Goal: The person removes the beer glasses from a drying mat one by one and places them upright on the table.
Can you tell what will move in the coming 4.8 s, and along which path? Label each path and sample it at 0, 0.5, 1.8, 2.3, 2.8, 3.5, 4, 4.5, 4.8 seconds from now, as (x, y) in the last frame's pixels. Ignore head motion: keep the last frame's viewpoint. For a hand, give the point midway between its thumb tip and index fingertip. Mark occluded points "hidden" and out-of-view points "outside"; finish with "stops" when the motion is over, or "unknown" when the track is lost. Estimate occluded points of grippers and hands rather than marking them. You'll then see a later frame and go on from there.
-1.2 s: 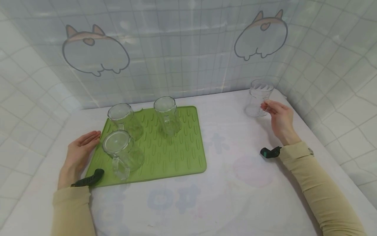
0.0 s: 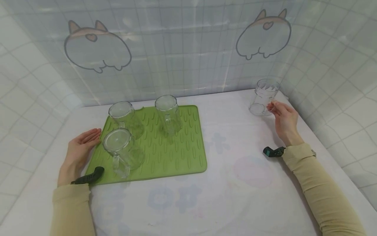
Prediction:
right hand: (271, 102) (271, 102) (260, 105) (222, 115) (195, 122) (174, 124) (165, 122) (161, 120) (160, 120)

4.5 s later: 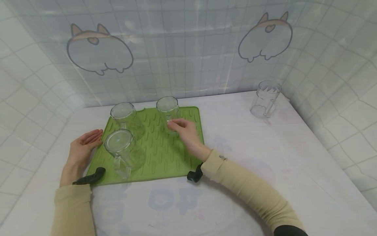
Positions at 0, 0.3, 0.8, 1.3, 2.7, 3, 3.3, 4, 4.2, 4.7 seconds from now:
clear glass beer mug: (170, 115) (170, 115) (169, 115) (169, 115) (170, 112) (171, 112) (175, 114) (190, 115) (195, 116) (203, 117)
right hand: (163, 122) (162, 122) (161, 123) (162, 123) (162, 121) (164, 120) (169, 124) (185, 129) (190, 131) (199, 133)

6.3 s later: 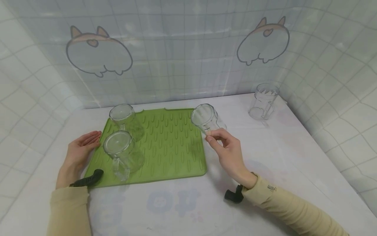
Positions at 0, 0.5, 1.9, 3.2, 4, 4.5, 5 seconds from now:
clear glass beer mug: (207, 120) (206, 120) (205, 121) (204, 123) (200, 130) (198, 133) (196, 136)
left hand: (91, 137) (91, 137) (79, 110) (160, 126) (180, 134) stops
right hand: (202, 137) (202, 139) (201, 139) (201, 143) (196, 150) (193, 154) (190, 159)

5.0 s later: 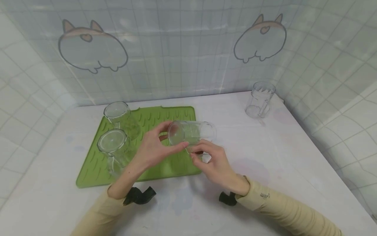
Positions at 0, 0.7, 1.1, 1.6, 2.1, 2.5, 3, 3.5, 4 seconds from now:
clear glass beer mug: (192, 133) (190, 132) (186, 129) (183, 125) (180, 123) (177, 119) (176, 116) (178, 116) (180, 117)
left hand: (175, 133) (173, 131) (169, 128) (164, 125) (159, 122) (155, 119) (153, 117) (153, 118) (156, 120)
right hand: (185, 156) (182, 155) (183, 151) (188, 145) (195, 137) (196, 133) (195, 133) (194, 138) (195, 137)

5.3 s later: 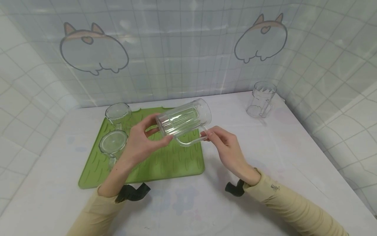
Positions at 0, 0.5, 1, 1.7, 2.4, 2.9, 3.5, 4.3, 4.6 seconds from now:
clear glass beer mug: (184, 119) (186, 119) (186, 119) (186, 121) (186, 123) (187, 126) (187, 129) (185, 132) (185, 132)
left hand: (162, 127) (165, 129) (166, 131) (168, 134) (172, 140) (174, 144) (176, 146) (177, 148) (179, 149)
right hand: (200, 135) (202, 134) (202, 133) (202, 132) (200, 134) (198, 135) (196, 138) (192, 144) (191, 146)

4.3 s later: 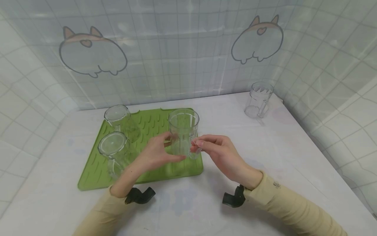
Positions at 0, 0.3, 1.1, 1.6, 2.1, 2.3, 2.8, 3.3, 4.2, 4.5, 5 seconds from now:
clear glass beer mug: (183, 132) (183, 133) (185, 131) (186, 130) (190, 127) (192, 125) (198, 121) (205, 117) (213, 110) stops
left hand: (176, 149) (177, 150) (178, 146) (177, 144) (167, 136) (158, 130) (131, 120) (102, 115) (74, 112) (75, 114) (82, 122)
right hand: (190, 145) (189, 146) (190, 145) (190, 144) (193, 140) (194, 139) (200, 132) (207, 126) (213, 120) stops

